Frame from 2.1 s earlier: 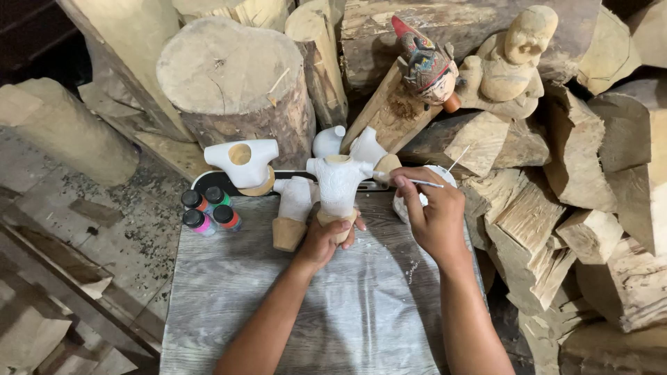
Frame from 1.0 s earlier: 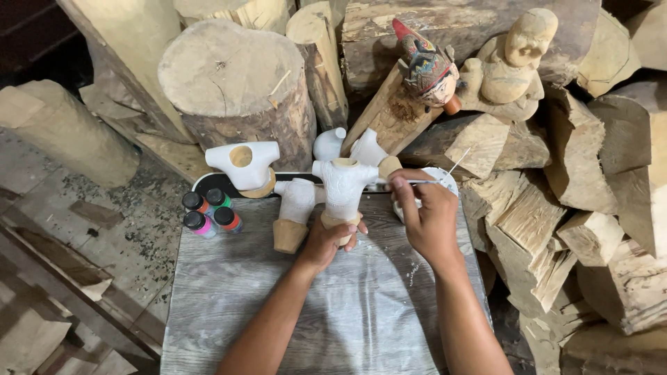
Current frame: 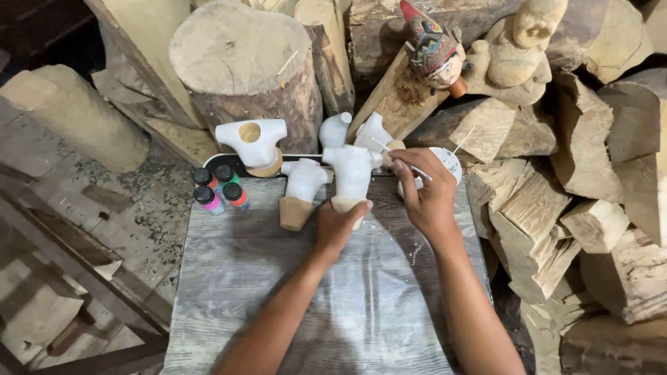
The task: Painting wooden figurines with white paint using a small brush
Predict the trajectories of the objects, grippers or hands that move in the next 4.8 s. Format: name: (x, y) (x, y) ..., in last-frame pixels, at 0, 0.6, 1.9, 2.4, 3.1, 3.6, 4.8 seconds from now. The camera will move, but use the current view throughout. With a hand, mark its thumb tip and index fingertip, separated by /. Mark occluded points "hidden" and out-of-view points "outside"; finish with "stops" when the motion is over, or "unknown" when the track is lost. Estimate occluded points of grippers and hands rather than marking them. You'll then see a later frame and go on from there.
small white paintbrush: (402, 160) (404, 210) stops
small white-painted wooden torso: (351, 182) (361, 200) (361, 211) stops
small white-painted wooden torso: (301, 193) (301, 193) (303, 201) (307, 207) stops
left hand: (375, 203)/(360, 207) (381, 223)/(347, 214) (310, 225)/(284, 208) (323, 231)/(292, 204) (288, 188)/(259, 175) (269, 184)/(252, 157) (266, 172)/(253, 149)
right hand: (398, 159)/(389, 152) (402, 219)/(395, 209) stops

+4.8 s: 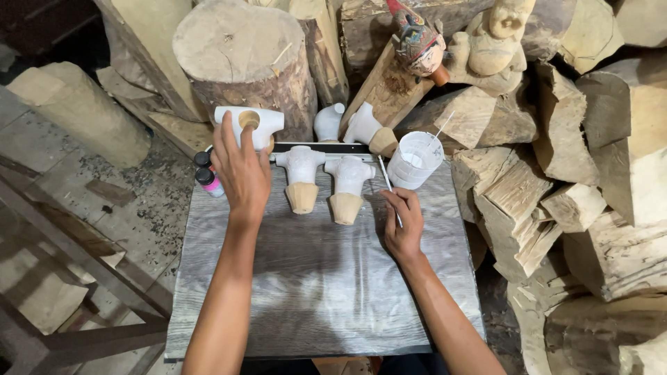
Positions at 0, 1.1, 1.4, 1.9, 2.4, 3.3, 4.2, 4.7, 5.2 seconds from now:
small white paintbrush: (391, 192) (393, 192) (393, 192) (394, 195) (440, 138) (454, 156) (385, 196) (387, 192) (394, 202)
large white-painted wooden torso: (253, 129) (321, 223) (322, 225) (321, 224) (313, 163) (328, 170) (331, 176) stops
left hand: (263, 154)/(250, 131) (331, 248)/(315, 225) (337, 240)/(289, 225) (343, 242)/(302, 214) (345, 199)/(300, 172) (346, 206)/(308, 177) (347, 213)/(313, 182) stops
right hand: (392, 199)/(382, 191) (396, 203)/(385, 193) (396, 203)/(385, 193) (395, 202)/(386, 192) (434, 138)/(435, 142) (458, 148)/(447, 152) (389, 198)/(382, 191) (395, 199)/(387, 190) (401, 205)/(391, 198)

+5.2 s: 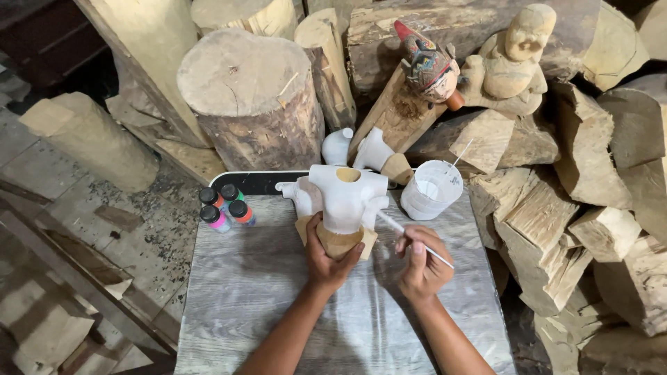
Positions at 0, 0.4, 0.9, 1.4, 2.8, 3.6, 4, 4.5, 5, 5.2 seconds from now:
small white paintbrush: (413, 237) (409, 237) (404, 230) (413, 228) (413, 221) (399, 222) (407, 219) (403, 233) (456, 220) (468, 199)
right hand: (421, 240)/(409, 232) (413, 238)/(402, 230) (412, 240)/(400, 231) (422, 238)/(411, 227) (420, 229)/(411, 217) (401, 226)/(393, 216) (412, 225)/(404, 213) (401, 226)/(391, 216) (452, 214)/(444, 204) (466, 193)/(461, 192)

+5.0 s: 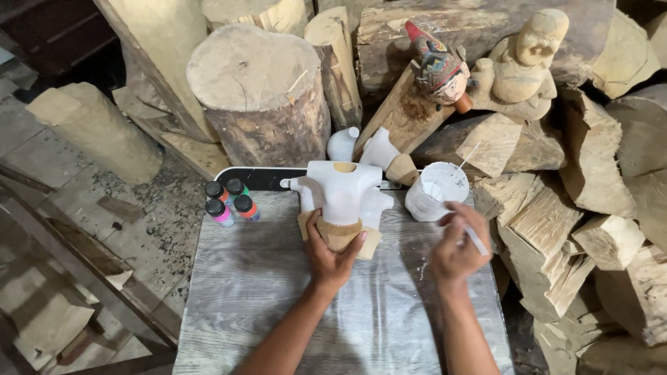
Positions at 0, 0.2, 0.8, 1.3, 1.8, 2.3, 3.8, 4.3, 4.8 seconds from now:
small white paintbrush: (462, 223) (474, 202) (479, 210) (403, 251) (404, 244) (407, 245) (414, 238) (419, 227) (464, 192)
right hand: (458, 217)/(450, 206) (473, 196)/(467, 195) (480, 204)/(466, 198) (402, 248)/(388, 239) (407, 243)/(391, 239) (410, 241)/(395, 233) (417, 238)/(403, 227) (422, 236)/(413, 225) (459, 187)/(455, 194)

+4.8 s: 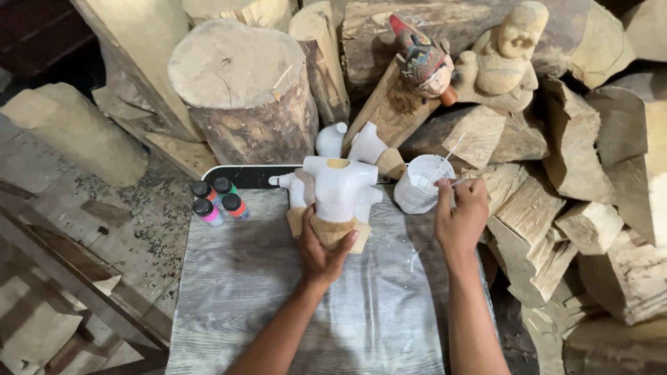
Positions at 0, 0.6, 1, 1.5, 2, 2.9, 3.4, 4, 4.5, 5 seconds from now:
small white paintbrush: (450, 184) (480, 217) (400, 239) (402, 238) (395, 226) (402, 232) (389, 227) (402, 239) (402, 235) (399, 232)
right hand: (445, 180)/(441, 186) (484, 213)/(470, 205) (401, 239)/(388, 231) (403, 236)/(386, 232) (405, 234)/(390, 226) (406, 235)/(393, 226) (397, 235)/(385, 223) (403, 236)/(387, 228) (403, 235)/(389, 224) (402, 232)/(387, 222)

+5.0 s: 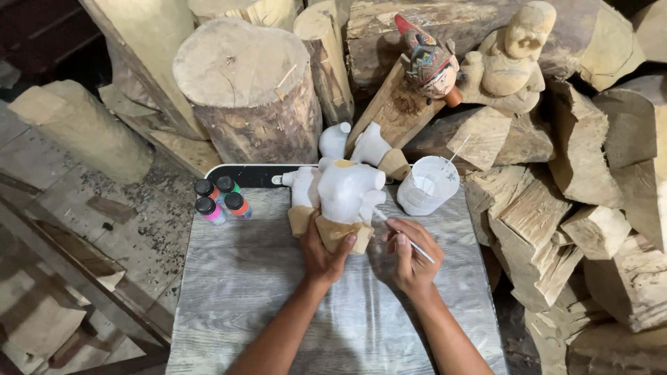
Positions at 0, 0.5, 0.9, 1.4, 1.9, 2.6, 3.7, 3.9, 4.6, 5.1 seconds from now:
small white paintbrush: (401, 233) (404, 240) (406, 231) (405, 234) (403, 234) (458, 195) (402, 235) (403, 245) (397, 248) (396, 244)
left hand: (354, 237)/(329, 207) (356, 236)/(330, 207) (355, 236)/(330, 208) (353, 236)/(328, 208) (352, 235)/(328, 209) (348, 240)/(331, 214) (338, 242)/(336, 211) (334, 240)/(332, 210) (339, 240)/(338, 208) (339, 242)/(338, 211)
right hand: (405, 233)/(389, 223) (407, 237)/(387, 232) (412, 233)/(395, 223) (407, 229)/(389, 222) (409, 230)/(390, 231) (449, 186)/(456, 201) (410, 243)/(400, 233) (403, 243)/(387, 237) (396, 244)/(381, 238) (396, 247)/(384, 236)

